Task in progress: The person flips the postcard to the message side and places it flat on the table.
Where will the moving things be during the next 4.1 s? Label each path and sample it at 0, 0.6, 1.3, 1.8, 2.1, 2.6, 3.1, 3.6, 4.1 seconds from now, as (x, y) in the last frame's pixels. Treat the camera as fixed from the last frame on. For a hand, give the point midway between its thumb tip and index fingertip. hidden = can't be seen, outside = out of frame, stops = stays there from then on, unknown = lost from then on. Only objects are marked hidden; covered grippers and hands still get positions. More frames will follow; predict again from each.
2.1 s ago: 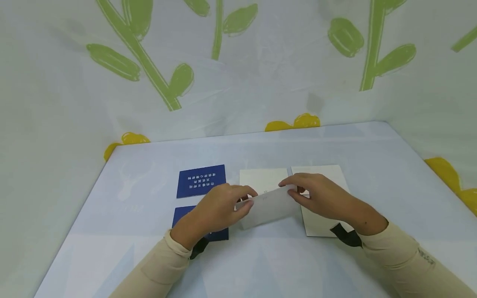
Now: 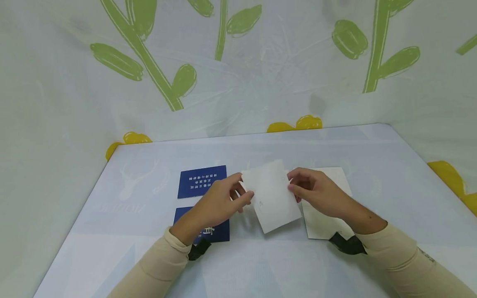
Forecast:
white postcard: (271, 196) (271, 202) (269, 202) (270, 208) (270, 213) (270, 215) (270, 218) (271, 219) (272, 221)
left hand: (251, 192) (247, 185) (245, 184) (246, 193) (245, 200) (246, 205) (246, 208) (247, 211) (247, 213)
right hand: (286, 187) (283, 192) (283, 189) (284, 194) (283, 197) (282, 201) (280, 205) (280, 208) (280, 212)

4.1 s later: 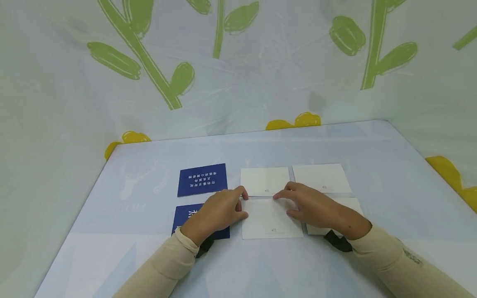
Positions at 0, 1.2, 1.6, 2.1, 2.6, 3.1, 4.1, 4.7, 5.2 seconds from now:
left hand: (247, 210) (247, 211) (247, 212) (247, 212) (247, 210) (244, 202) (225, 217) (221, 227) (220, 227)

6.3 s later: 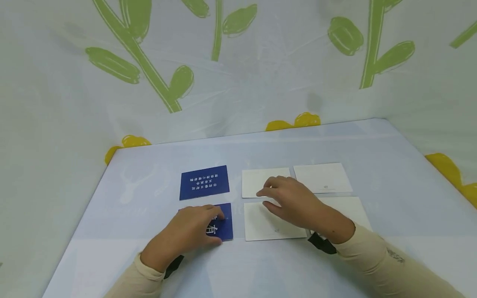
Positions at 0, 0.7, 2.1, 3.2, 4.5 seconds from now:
blue postcard with large characters and white back: (212, 224) (210, 221) (211, 219) (206, 216) (207, 212)
left hand: (220, 232) (221, 231) (224, 225) (206, 225) (202, 217)
right hand: (261, 202) (242, 209) (234, 228) (234, 221) (234, 212)

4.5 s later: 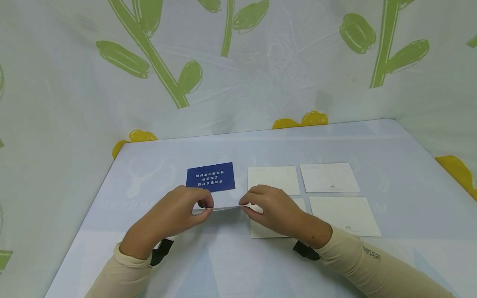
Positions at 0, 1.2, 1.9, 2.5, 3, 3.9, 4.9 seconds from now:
blue postcard with large characters and white back: (217, 209) (217, 216) stops
left hand: (209, 213) (211, 207) (213, 205) (215, 204) (216, 204) (215, 207) (217, 208)
right hand: (240, 209) (238, 207) (238, 207) (239, 207) (240, 207) (242, 215) (241, 227)

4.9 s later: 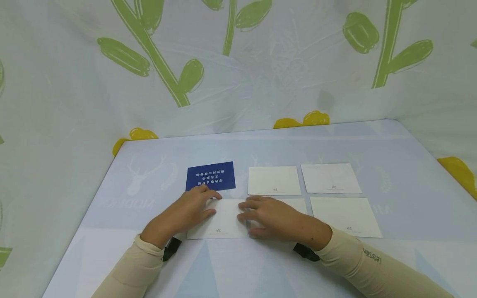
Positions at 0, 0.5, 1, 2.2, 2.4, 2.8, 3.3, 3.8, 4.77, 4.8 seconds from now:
left hand: (217, 208) (217, 208) (217, 209) (217, 208) (216, 205) (216, 196) (221, 186) (219, 181) (215, 183) (215, 183)

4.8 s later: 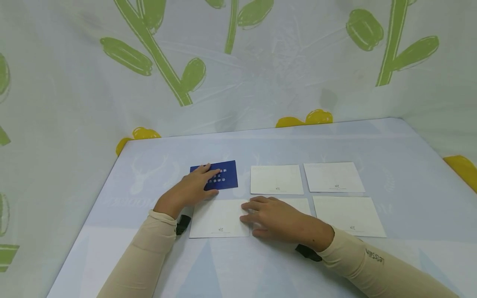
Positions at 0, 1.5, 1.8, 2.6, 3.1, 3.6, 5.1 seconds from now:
left hand: (218, 182) (217, 182) (217, 182) (216, 182) (216, 182) (215, 183) (208, 180)
right hand: (245, 228) (232, 179) (230, 179) (229, 182) (230, 183) (231, 184) (233, 178)

